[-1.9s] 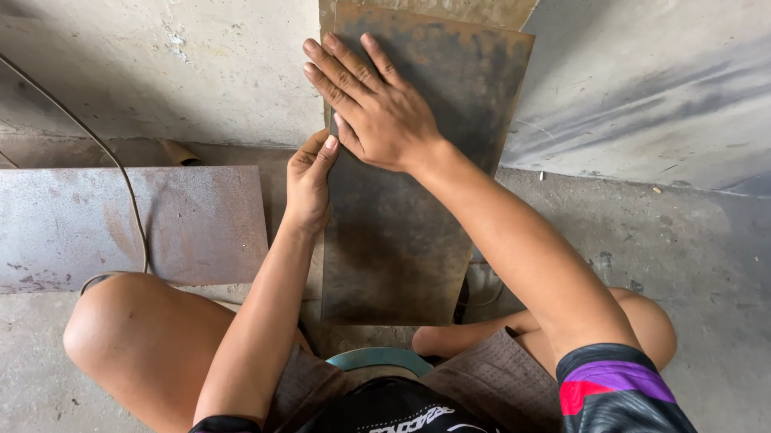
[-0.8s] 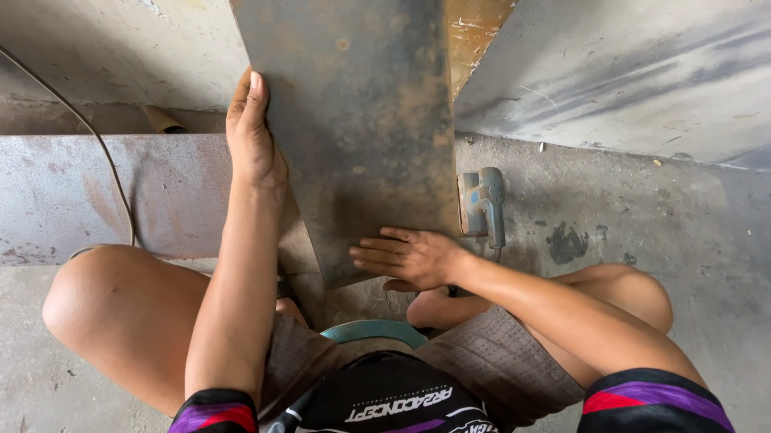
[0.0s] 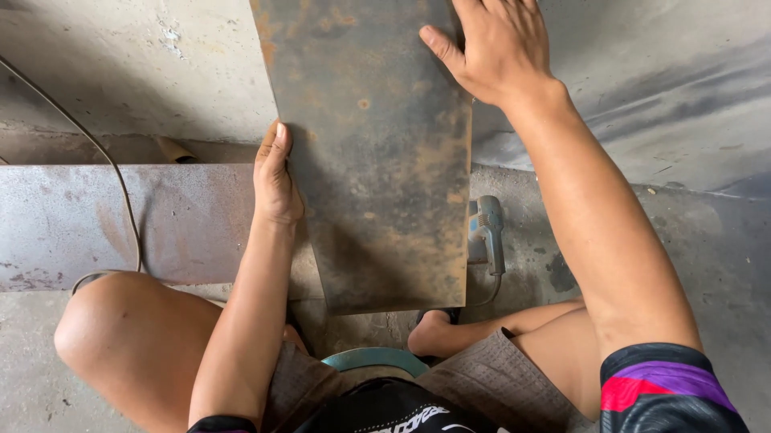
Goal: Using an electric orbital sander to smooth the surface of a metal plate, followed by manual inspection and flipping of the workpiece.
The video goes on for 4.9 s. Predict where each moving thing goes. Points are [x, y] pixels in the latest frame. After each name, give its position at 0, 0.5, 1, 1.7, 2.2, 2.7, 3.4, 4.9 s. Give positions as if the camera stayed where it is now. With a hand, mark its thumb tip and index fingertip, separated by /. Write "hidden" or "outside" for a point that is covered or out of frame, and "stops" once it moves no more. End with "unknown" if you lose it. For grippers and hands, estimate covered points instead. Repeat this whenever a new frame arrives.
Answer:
rusty rectangular metal plate: [378, 150] [378, 140] [361, 136] [336, 130] [340, 125] [451, 131] [383, 151] [389, 199]
left hand: [282, 127]/[297, 113] [285, 125]/[300, 104] [257, 113]/[266, 95] [208, 108]/[223, 100] [219, 123]/[230, 134] [336, 157]/[297, 163] [354, 156]/[356, 153] [296, 105]/[282, 156]

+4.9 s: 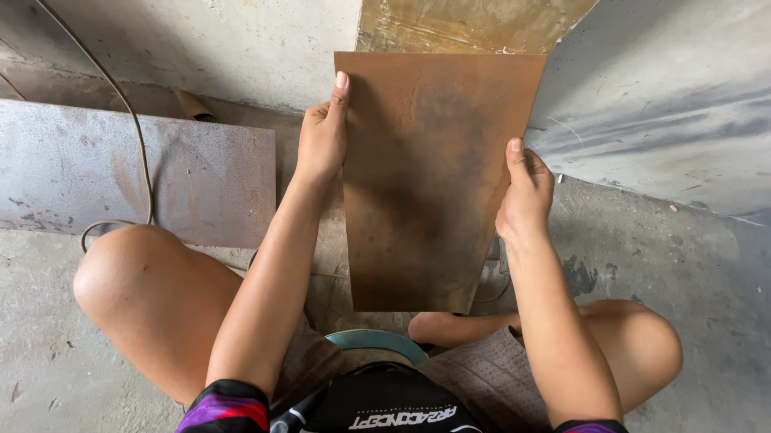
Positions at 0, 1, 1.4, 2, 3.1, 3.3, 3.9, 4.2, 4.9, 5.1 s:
rusty rectangular metal plate: [425, 186] [428, 197] [428, 197] [429, 197] [494, 145] [478, 164] [454, 172] [428, 184] [408, 145] [414, 144]
left hand: [344, 74]/[321, 128] [392, 109]/[364, 66] [380, 109]/[370, 74] [367, 103]/[370, 103] [392, 186]/[385, 190] [400, 168]/[388, 174] [389, 152]/[381, 156] [370, 130]/[365, 141] [363, 89]/[363, 109] [369, 81]/[372, 102]
right hand: [516, 140]/[515, 171] [519, 149]/[508, 155] [519, 152]/[508, 155] [515, 145]/[507, 160] [638, 100]/[616, 99] [610, 118]/[588, 115] [555, 141]/[542, 154] [515, 151]/[507, 170] [477, 110]/[474, 140] [482, 111]/[474, 137]

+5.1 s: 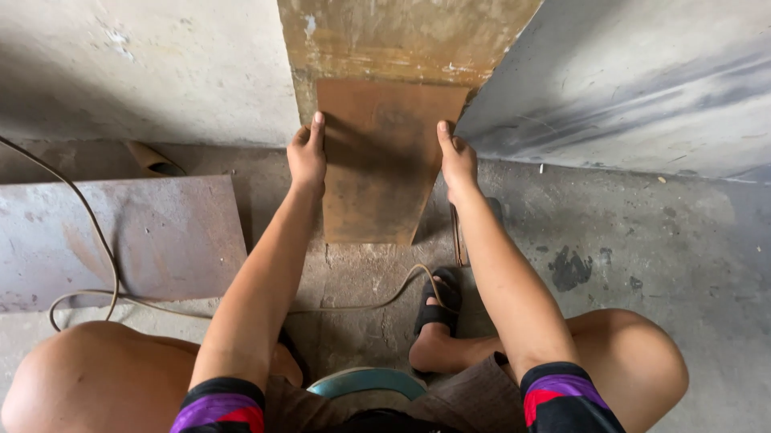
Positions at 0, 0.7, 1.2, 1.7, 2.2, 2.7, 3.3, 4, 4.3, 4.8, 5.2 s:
rusty rectangular metal plate: [382, 165] [411, 155] [397, 166] [379, 150] stops
blue-grey corded orbital sander: [484, 216] [484, 216] [484, 216] [484, 216] [507, 211] hidden [437, 332] [370, 242] [375, 244] [372, 255] [367, 258]
left hand: [318, 118]/[327, 137] [355, 127]/[356, 148] [349, 127]/[339, 132] [325, 118]/[298, 116] [323, 172]/[300, 167] [383, 250]/[366, 225] [438, 278]/[392, 217] [408, 214]/[387, 198] [415, 221]/[392, 205] [424, 226]/[401, 205] [423, 223]/[402, 202]
right hand: [441, 126]/[439, 151] [481, 134]/[478, 137] [517, 142]/[514, 154] [500, 219]/[524, 217] [484, 236]/[484, 241] [671, 188]/[667, 174] [419, 259]/[414, 274] [372, 271]/[384, 273] [373, 271]/[387, 279] [383, 278]/[386, 281] [379, 275]/[387, 281]

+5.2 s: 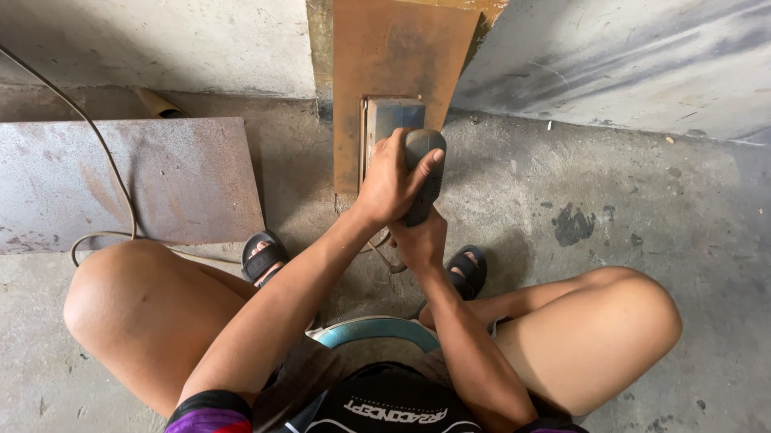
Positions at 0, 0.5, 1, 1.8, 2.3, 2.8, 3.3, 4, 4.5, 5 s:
blue-grey corded orbital sander: [402, 144] [415, 145] [410, 145] [414, 145] [416, 134] [468, 166] [617, 206] [450, 71] [423, 65] [426, 37]
left hand: [440, 156]/[419, 137] [444, 157]/[421, 137] [444, 152]/[420, 133] [441, 157]/[418, 136] [445, 158]/[425, 134] [429, 156]/[437, 137] [436, 274]/[429, 306] [454, 56]/[441, 99] [383, 85]/[390, 104] [393, 39]/[381, 89]
right hand: [392, 213]/[399, 219] [400, 213]/[403, 220] [402, 214]/[404, 218] [400, 207]/[409, 208] [381, 198]/[434, 166] [436, 172]/[481, 154] [582, 138]/[596, 121] [428, 131]/[446, 60] [451, 139]/[449, 86] [435, 125]/[444, 101]

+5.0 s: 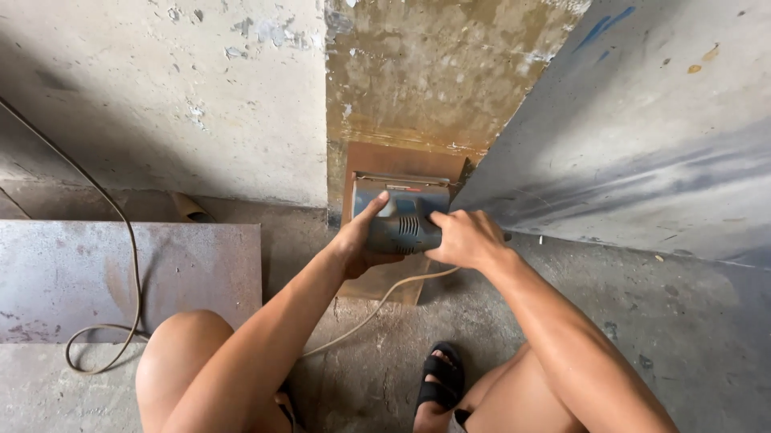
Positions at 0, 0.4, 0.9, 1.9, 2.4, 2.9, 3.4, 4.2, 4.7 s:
blue-grey corded orbital sander: [401, 216] [401, 196] [396, 190] [393, 185] [394, 183] [392, 185] [391, 193] [388, 216] [386, 225]
left hand: [387, 191]/[378, 220] [393, 183]/[381, 204] [389, 179]/[375, 200] [391, 175]/[382, 197] [391, 173]/[384, 195] [389, 177]/[383, 199] [385, 187]/[381, 207] [381, 212]/[378, 232] [381, 224]/[378, 243]
right hand: [424, 252]/[433, 231] [420, 234]/[434, 217] [415, 226]/[425, 210] [412, 222]/[423, 213] [413, 219]/[423, 212] [411, 221]/[423, 215] [408, 228]/[421, 219] [408, 251]/[417, 237] [405, 262]/[415, 248]

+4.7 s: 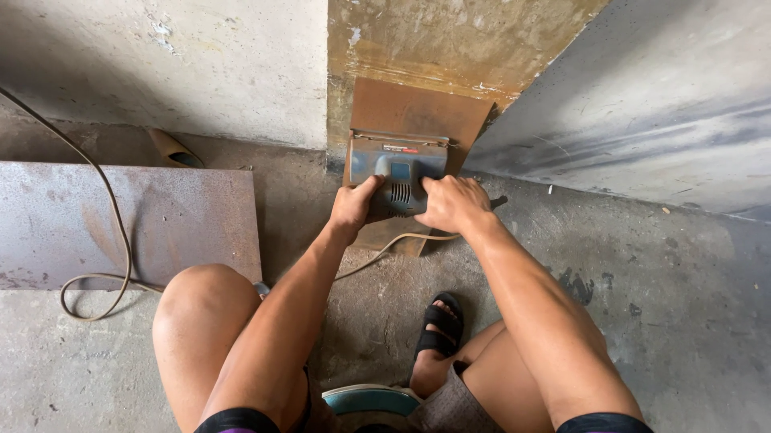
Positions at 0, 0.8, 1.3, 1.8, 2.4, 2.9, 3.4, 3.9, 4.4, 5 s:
blue-grey corded orbital sander: [398, 174] [401, 163] [408, 149] [410, 139] [408, 134] stops
left hand: [394, 174]/[387, 194] [399, 163]/[383, 182] [411, 145]/[391, 167] [419, 134]/[394, 159] [420, 125]/[393, 153] [423, 116]/[396, 148] [411, 114]/[392, 148] [422, 109]/[396, 147] [411, 116]/[387, 147] [407, 117]/[385, 146]
right hand: [418, 217]/[429, 200] [420, 206]/[429, 191] [427, 197]/[436, 181] [426, 191]/[441, 166] [426, 183]/[431, 115] [430, 181]/[436, 113] [428, 180]/[433, 112] [430, 178]/[437, 110] [429, 182]/[435, 115] [423, 181]/[435, 116]

